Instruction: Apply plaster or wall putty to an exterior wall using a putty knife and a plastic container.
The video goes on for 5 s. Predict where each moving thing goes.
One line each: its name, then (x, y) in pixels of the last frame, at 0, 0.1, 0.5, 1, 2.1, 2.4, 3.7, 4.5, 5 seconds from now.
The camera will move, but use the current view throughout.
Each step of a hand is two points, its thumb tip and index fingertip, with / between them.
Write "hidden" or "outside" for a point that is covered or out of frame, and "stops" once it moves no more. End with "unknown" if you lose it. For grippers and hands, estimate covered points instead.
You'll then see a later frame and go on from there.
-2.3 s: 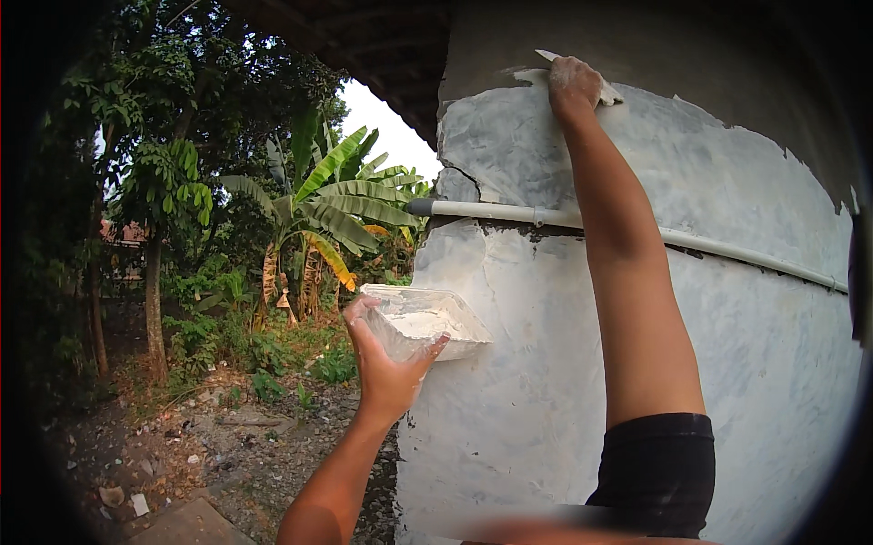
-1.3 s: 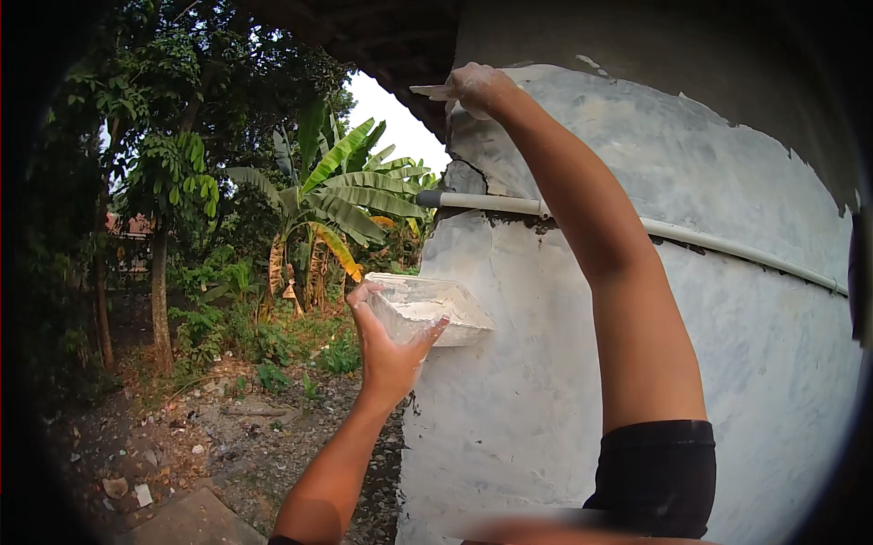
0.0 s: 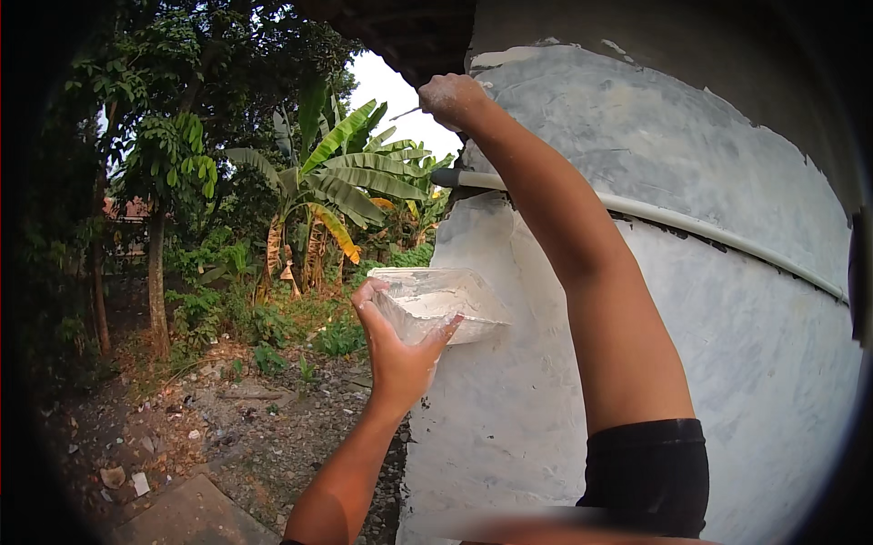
rectangular plastic putty container: (435, 305) (431, 306) (435, 306) (446, 303) (435, 308) (431, 309) (453, 301) (501, 292) (501, 292)
wide plaster-covered putty scraper: (423, 108) (427, 76) (475, 65) (476, 83) (498, 73) (433, 92) (511, 99) (651, 68) (540, 56)
left hand: (448, 320)/(388, 282) (449, 323)/(388, 285) (449, 324)/(393, 285) (449, 317)/(393, 283) (456, 323)/(390, 287) (454, 321)/(386, 285) (470, 315)/(408, 276) (519, 316)/(456, 264) (517, 310)/(458, 263)
right hand: (439, 99)/(439, 101) (448, 73)/(448, 76) (467, 70)/(470, 74) (454, 100)/(456, 102) (476, 87)/(479, 88) (463, 96)/(458, 90) (531, 115)/(522, 113) (635, 59)/(633, 62) (551, 62)/(542, 62)

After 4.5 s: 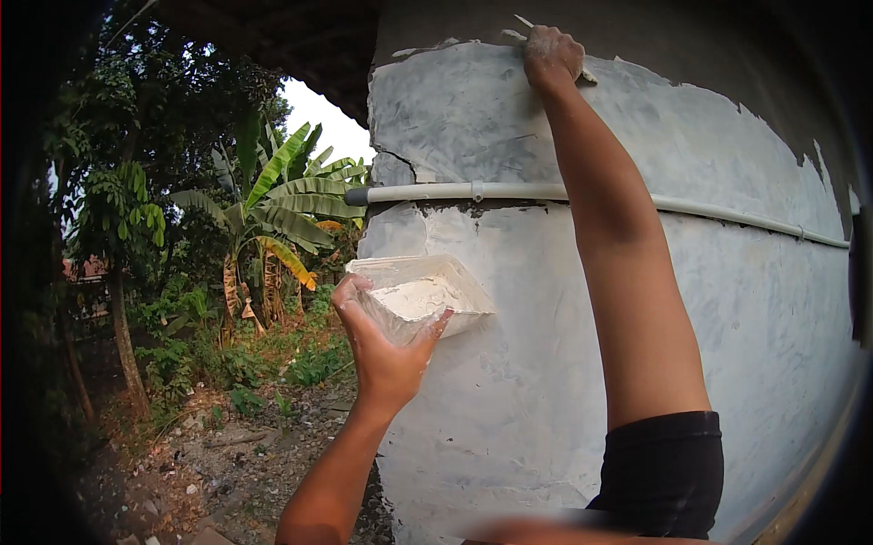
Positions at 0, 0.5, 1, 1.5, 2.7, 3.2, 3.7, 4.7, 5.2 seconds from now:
rectangular plastic putty container: (417, 296) (418, 296) (418, 297) (357, 354) (394, 429) (427, 475) (450, 490) (442, 503) (473, 517)
wide plaster-covered putty scraper: (555, 49) (439, 59) (490, 72) (346, 139) (553, 170) (544, 451) (548, 491) (543, 516) (534, 534)
left hand: (441, 316)/(369, 277) (438, 311)/(371, 276) (439, 315)/(365, 283) (379, 367)/(311, 342) (366, 427)/(324, 399) (383, 475)/(391, 446) (412, 488)/(415, 460) (408, 503)/(413, 473) outside/(441, 487)
right hand: (537, 43)/(536, 48) (450, 63)/(443, 65) (514, 78)/(494, 73) (366, 134)/(367, 135) (569, 179)/(562, 167) (563, 452)/(555, 438) (549, 503)/(551, 495) (547, 523)/(547, 512) (548, 525)/(547, 515)

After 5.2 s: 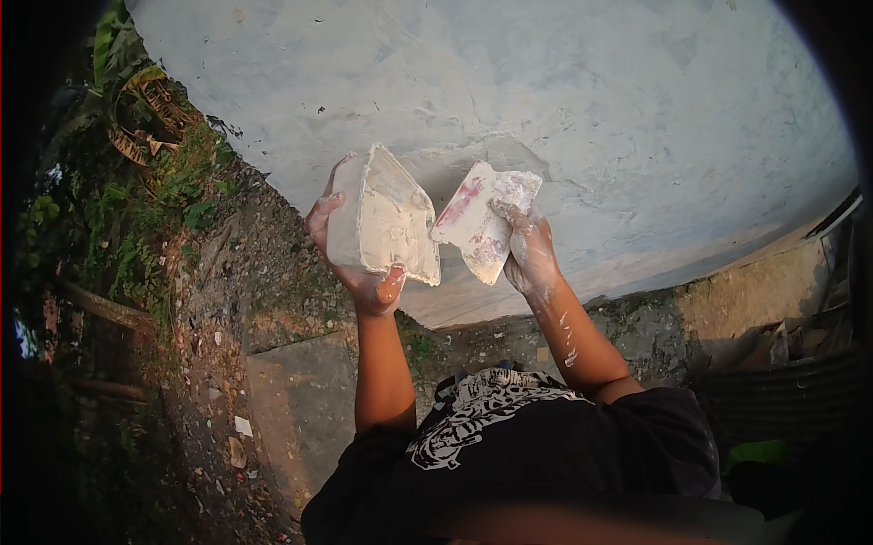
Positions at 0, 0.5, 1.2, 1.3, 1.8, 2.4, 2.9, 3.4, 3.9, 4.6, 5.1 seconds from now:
rectangular plastic putty container: (382, 218) (403, 226) (411, 223) (412, 221) (369, 221) (354, 236) (333, 254) (340, 242) (360, 237) (364, 243) (366, 244)
wide plaster-covered putty scraper: (484, 218) (477, 216) (599, 176) (596, 178) (546, 183) (517, 174) (515, 188) (499, 164) (535, 163) (565, 164) (587, 162)
left hand: (401, 264)/(327, 190) (425, 269)/(363, 206) (402, 240)/(355, 187) (404, 237)/(358, 186) (344, 238)/(328, 201) (319, 245)/(324, 212) (298, 267)/(297, 235) (303, 257)/(307, 223) (323, 249)/(324, 214) (327, 252)/(334, 219) (328, 249)/(336, 219)
right hand: (498, 205)/(494, 190) (488, 206)/(499, 189) (586, 191)/(595, 180) (581, 190)/(597, 174) (551, 207)/(546, 174) (527, 194)/(517, 160) (528, 206)/(521, 177) (520, 193)/(509, 156) (538, 193)/(530, 157) (554, 191)/(556, 160) (575, 187)/(584, 162)

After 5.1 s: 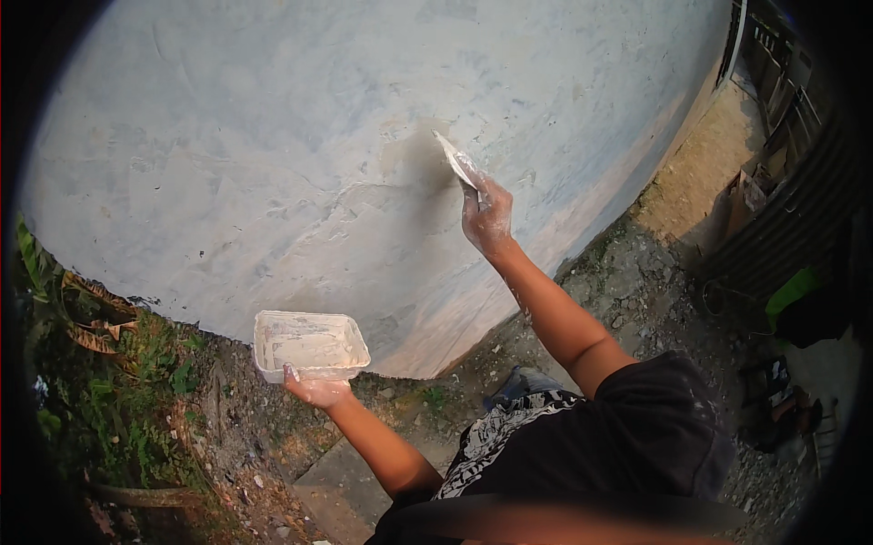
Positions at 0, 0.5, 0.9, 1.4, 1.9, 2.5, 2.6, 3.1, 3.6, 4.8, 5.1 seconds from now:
rectangular plastic putty container: (311, 345) (315, 306) (317, 303) (323, 323) (337, 308) (333, 297) (324, 297) (324, 296) (341, 277) (317, 314) (317, 320)
wide plaster-covered putty scraper: (457, 162) (458, 192) (426, 220) (464, 152) (450, 164) (504, 132) (453, 164) (498, 126) (559, 116) (396, 222) (393, 252)
left hand: (280, 366)/(278, 336) (292, 335)/(263, 302) (296, 327)/(262, 300) (302, 343)/(273, 321) (313, 328)/(279, 304) (309, 318)/(276, 288) (297, 322)/(271, 288) (285, 324)/(274, 289) (311, 303)/(282, 269) (289, 345)/(273, 312) (302, 344)/(268, 320)
right hand: (461, 191)/(452, 164) (477, 214)/(462, 189) (453, 233)/(430, 209) (468, 189)/(462, 157) (459, 199)/(456, 164) (499, 153)/(500, 133) (462, 198)/(454, 168) (493, 160)/(498, 128) (550, 124)/(552, 118) (395, 227)/(391, 217) (389, 263)/(389, 247)

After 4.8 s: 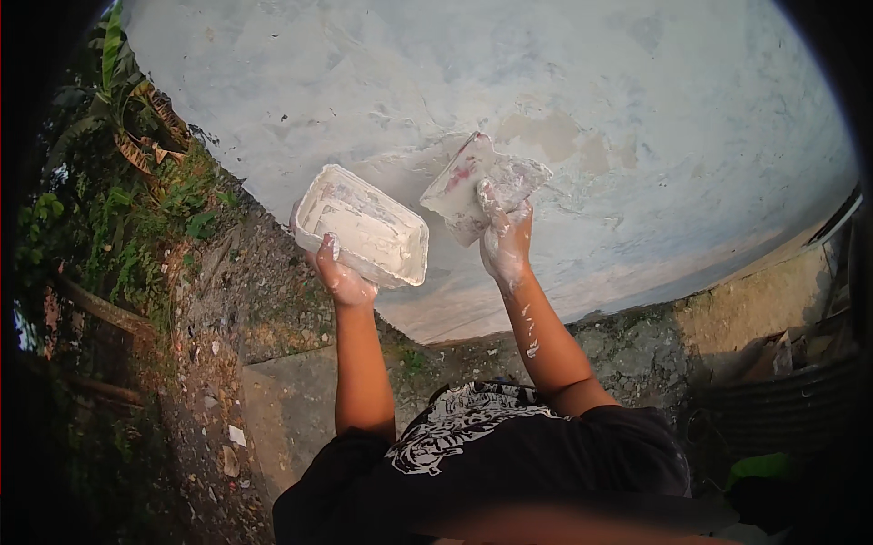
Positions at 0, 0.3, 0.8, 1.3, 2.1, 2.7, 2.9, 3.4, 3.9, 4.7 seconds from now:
rectangular plastic putty container: (362, 226) (358, 231) (344, 238) (309, 247) (286, 242) (221, 297) (212, 318) (215, 330) (219, 337) (220, 343)
wide plaster-covered putty scraper: (480, 184) (463, 208) (431, 245) (463, 219) (386, 196) (289, 164) (327, 185) (306, 171) (355, 192) (310, 171)
left hand: (319, 239)/(321, 203) (332, 244)/(313, 207) (297, 253)/(309, 210) (293, 278)/(258, 226) (334, 275)/(266, 221) (202, 318)/(187, 307) (189, 343)/(185, 329) (195, 352)/(189, 338) (200, 362)/(194, 345) (203, 364)/(193, 352)
right hand: (478, 188)/(478, 177) (455, 216)/(462, 202) (435, 257)/(423, 240) (474, 211)/(469, 195) (379, 211)/(381, 196) (304, 187)/(269, 168) (342, 217)/(319, 199) (321, 197)/(298, 174) (369, 209)/(345, 190) (327, 199)/(302, 176)

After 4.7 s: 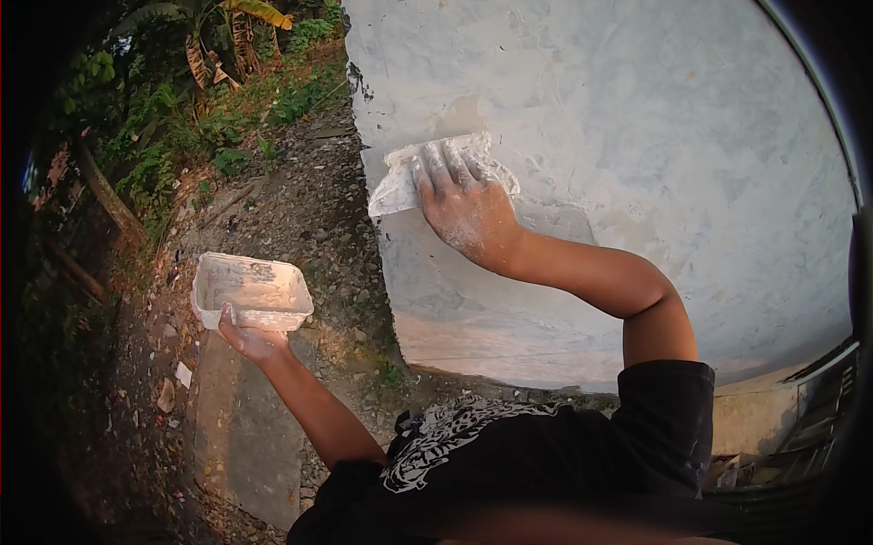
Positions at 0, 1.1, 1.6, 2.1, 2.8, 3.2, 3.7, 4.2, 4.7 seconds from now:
rectangular plastic putty container: (251, 292) (291, 281) (323, 255) (334, 239) (374, 240) (387, 246) (411, 260) (309, 276) (263, 310)
wide plaster-covered putty scraper: (439, 173) (378, 210) (410, 211) (414, 220) (476, 258) (502, 247) (484, 242) (384, 194) (395, 196)
left hand: (226, 307)/(213, 287) (254, 298)/(259, 264) (284, 272)/(282, 229) (285, 251)/(292, 209) (301, 242)/(330, 203) (375, 286)/(327, 213) (418, 304)/(378, 235) (291, 287)/(264, 265) (234, 325)/(227, 305)
right hand: (442, 206)/(429, 173) (404, 232)/(403, 219) (407, 228)/(407, 225) (425, 251)/(414, 233) (474, 267)/(470, 253) (525, 239)/(511, 230) (491, 242)/(496, 229) (403, 223)/(366, 203) (402, 249)/(385, 233)

